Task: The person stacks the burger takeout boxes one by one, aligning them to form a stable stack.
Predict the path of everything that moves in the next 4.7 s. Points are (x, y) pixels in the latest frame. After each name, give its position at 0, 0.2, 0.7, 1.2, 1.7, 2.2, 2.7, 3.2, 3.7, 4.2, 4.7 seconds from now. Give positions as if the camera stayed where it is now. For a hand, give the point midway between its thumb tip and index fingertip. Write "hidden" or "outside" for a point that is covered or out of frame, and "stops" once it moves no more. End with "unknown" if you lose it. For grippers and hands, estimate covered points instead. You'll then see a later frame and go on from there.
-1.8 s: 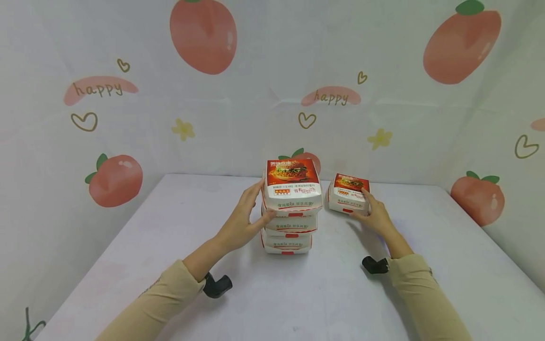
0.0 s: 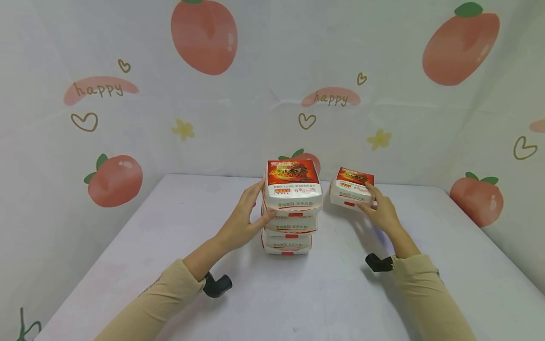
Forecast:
red and white burger takeout box: (353, 189) (353, 187) (354, 181) (356, 173) (357, 166) (358, 159) (357, 153) (353, 147) (347, 144) (333, 143) (322, 145)
right hand: (362, 194) (363, 193) (365, 188) (367, 180) (369, 174) (371, 168) (371, 163) (368, 157) (362, 155) (349, 154) (337, 156)

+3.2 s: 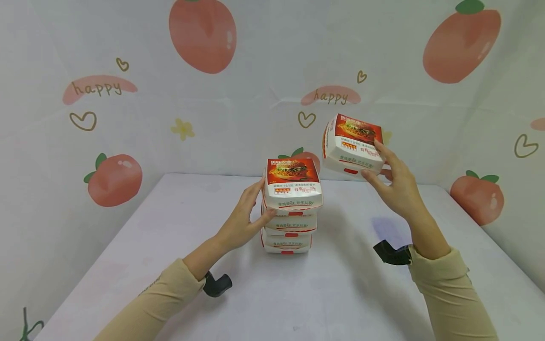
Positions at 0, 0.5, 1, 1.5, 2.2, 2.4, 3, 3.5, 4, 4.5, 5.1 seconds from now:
red and white burger takeout box: (353, 146) (347, 143) (333, 141) (322, 143) (306, 149) (303, 150) (298, 154) stops
right hand: (368, 156) (362, 154) (349, 153) (337, 155) (323, 159) (320, 160) (315, 162) (314, 163) stops

